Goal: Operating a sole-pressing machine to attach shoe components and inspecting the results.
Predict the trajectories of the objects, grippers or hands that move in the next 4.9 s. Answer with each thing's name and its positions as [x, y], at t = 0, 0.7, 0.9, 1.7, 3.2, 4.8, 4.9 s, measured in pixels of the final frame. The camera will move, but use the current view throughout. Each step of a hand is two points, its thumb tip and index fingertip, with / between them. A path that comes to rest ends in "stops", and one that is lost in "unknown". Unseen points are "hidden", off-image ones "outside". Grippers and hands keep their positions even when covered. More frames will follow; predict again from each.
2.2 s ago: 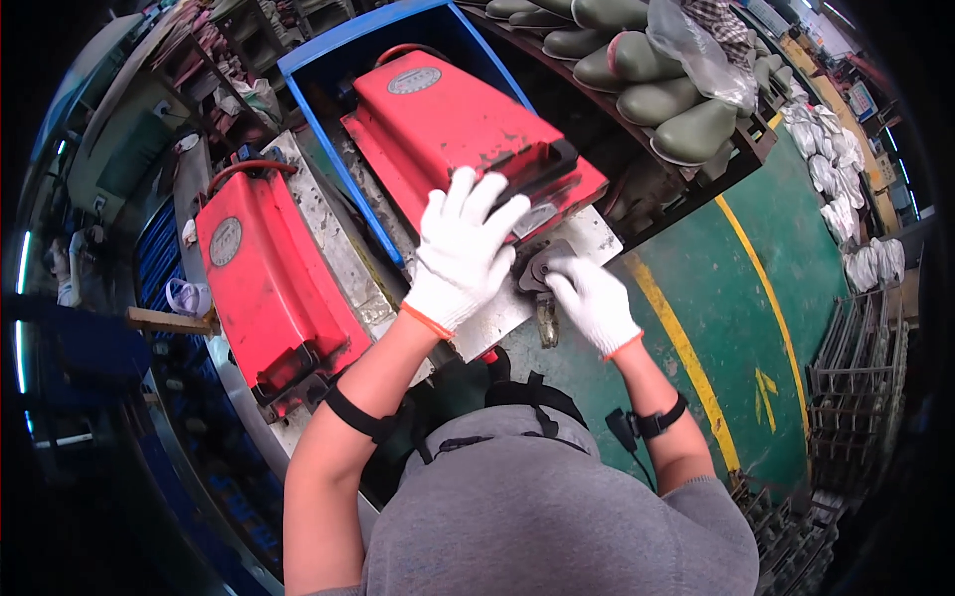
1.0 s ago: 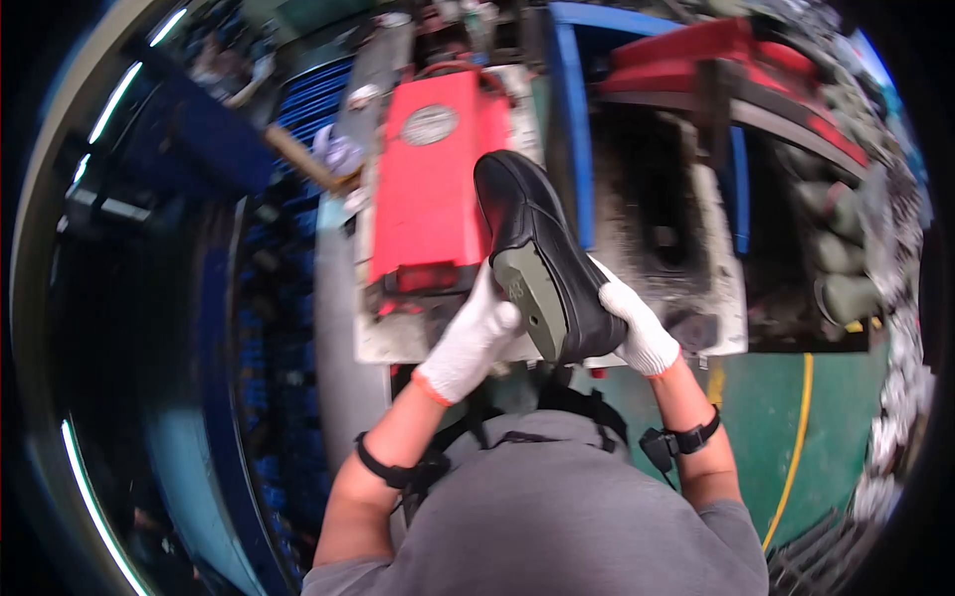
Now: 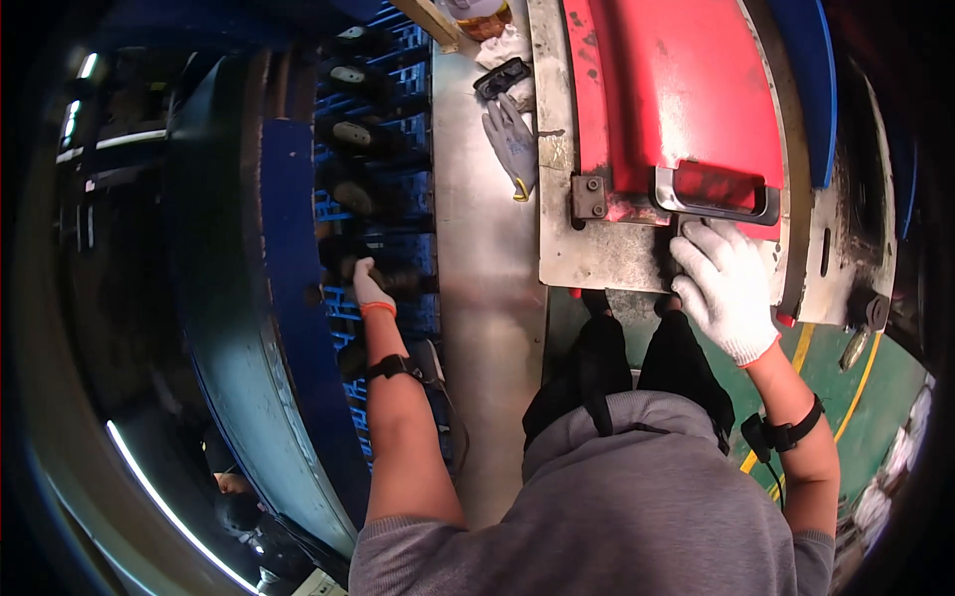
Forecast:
press locking lever with taped handle: [864, 325] [864, 325] [864, 325] [864, 325] [864, 325] [859, 300] [860, 298]
black shoe on green last: [373, 268] [349, 261] [349, 261] [349, 261] hidden hidden hidden
black shoe on green last: hidden [353, 357] [365, 343] [426, 335] [865, 136] hidden hidden
left hand: [365, 256]/[367, 259] [343, 362]/[360, 350] [332, 352]/[351, 341] [413, 387]/[444, 338] unknown
right hand: [686, 284]/[681, 245] [692, 283]/[682, 244] [701, 284]/[687, 245] [679, 280]/[680, 254] [847, 169]/[865, 138] [872, 331]/[867, 317] [872, 333]/[868, 319]

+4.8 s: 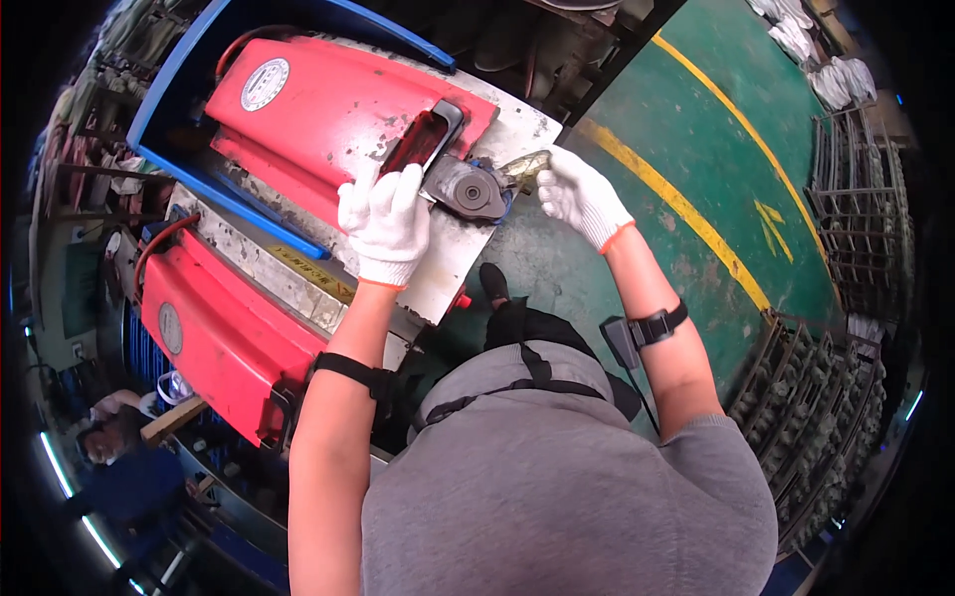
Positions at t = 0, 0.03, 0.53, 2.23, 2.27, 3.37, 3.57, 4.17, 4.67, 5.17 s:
red press lid with white badge: [343, 119] [339, 123] [321, 120] stops
red press lid with grey badge: [221, 340] [221, 340] [221, 340] [208, 370] [208, 369] [197, 383] stops
press locking lever with taped handle: [359, 414] [359, 414] [359, 414] [335, 408] [335, 408] [352, 406] stops
left hand: [415, 198]/[421, 164] [413, 200]/[418, 165] [294, 354]/[273, 331] [314, 376]/[312, 389] [315, 376]/[312, 389] [325, 380]/[317, 383] stops
right hand: [555, 156]/[540, 155] [557, 158]/[541, 155] [449, 296]/[437, 283] [359, 409]/[357, 388] [359, 409]/[357, 388] [364, 413]/[371, 388] stops

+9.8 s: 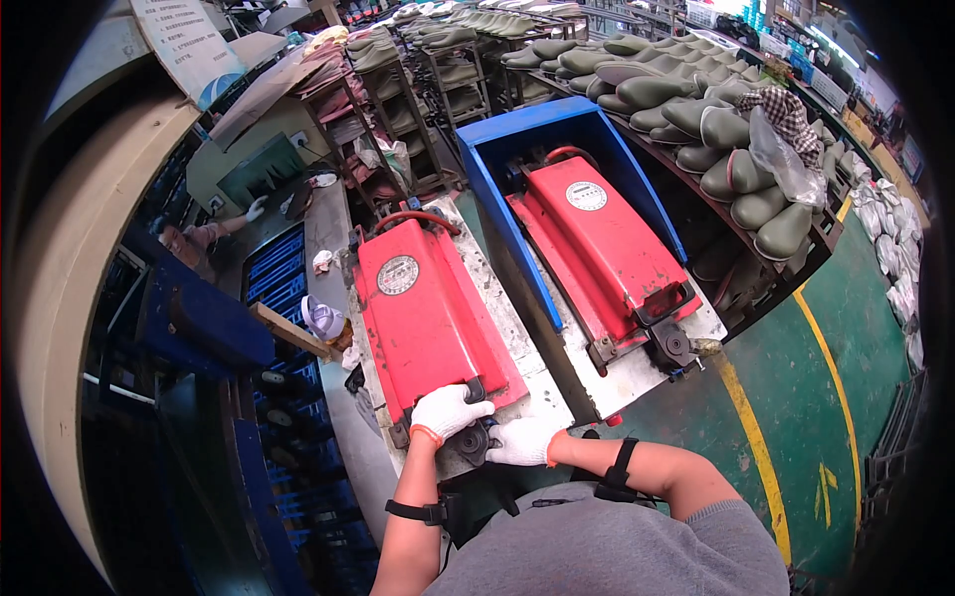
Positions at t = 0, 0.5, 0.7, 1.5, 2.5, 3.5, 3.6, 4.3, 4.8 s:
red press lid with grey badge: [426, 319] [427, 318] [427, 320] [427, 319] [425, 321] [417, 322] [413, 315] [399, 273] [373, 302]
press locking lever with taped handle: [482, 441] [482, 442] [482, 442] [482, 442] [483, 441] [469, 460] [467, 460] [469, 469] [469, 469]
right hand: [490, 454]/[502, 445] [489, 454]/[501, 445] [489, 454]/[500, 444] [489, 454]/[501, 444] [484, 456]/[496, 444] [471, 477]/[499, 480] [475, 444]/[497, 448] [415, 355]/[422, 327] [451, 371]/[437, 349]

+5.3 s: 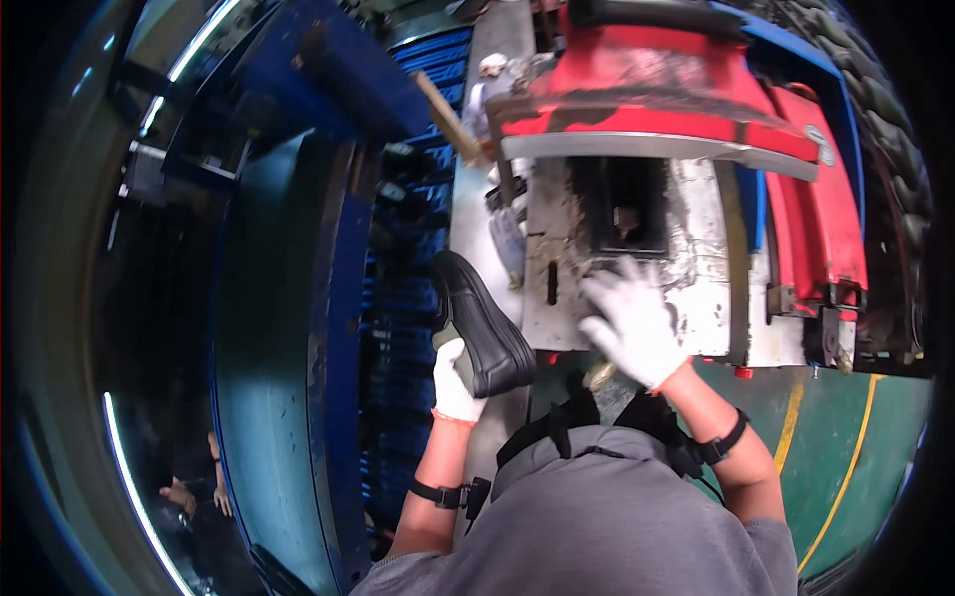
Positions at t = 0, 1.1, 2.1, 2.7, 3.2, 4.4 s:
red press lid with grey badge: [649, 82] [649, 82] [649, 82] [649, 82] [649, 82] [657, 112]
black shoe on green last: [477, 325] [383, 292] [383, 292] [383, 292] [383, 292] hidden
black shoe on green last: hidden hidden [354, 348] [402, 387] [547, 298] [613, 202]
left hand: [457, 341]/[473, 321] [384, 314]/[373, 319] [331, 350]/[348, 355] [378, 385]/[398, 378] [496, 344]/[537, 316] [760, 65]/[708, 68]
right hand: [587, 328]/[588, 286] [623, 320]/[620, 300] [630, 323]/[625, 303] [620, 319]/[619, 301] [570, 299]/[575, 254] [605, 195]/[626, 165]

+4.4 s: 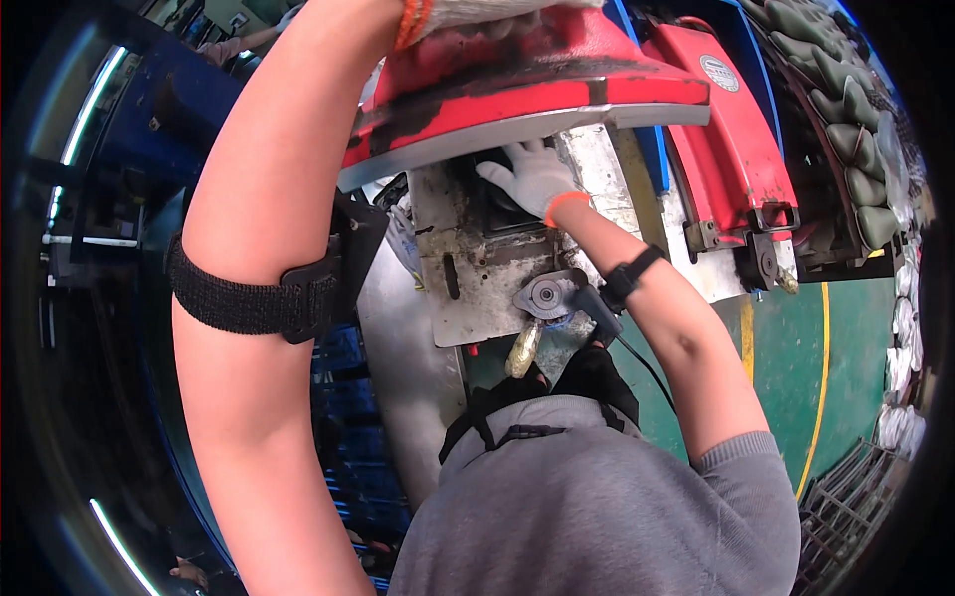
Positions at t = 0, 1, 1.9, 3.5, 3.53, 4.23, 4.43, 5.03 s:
red press lid with grey badge: [522, 74] [518, 134] [510, 139] stops
press locking lever with taped handle: [536, 319] [561, 328] [533, 290] stops
black shoe on green last: hidden hidden hidden [711, 181] [696, 181] [362, 361] [335, 364] [305, 361]
left hand: outside/[563, 13] [576, 254]/[551, 242] [728, 246]/[734, 211] [659, 189]/[627, 168] [649, 214]/[618, 195] [350, 363]/[349, 356] [321, 355]/[325, 355] [292, 377]/[285, 390]
right hand: [493, 170]/[513, 134] [529, 334]/[514, 342] [773, 265]/[771, 269] [755, 203]/[720, 193] [747, 209]/[710, 191] [544, 309]/[530, 281] [547, 311]/[533, 283] [557, 309]/[538, 280]

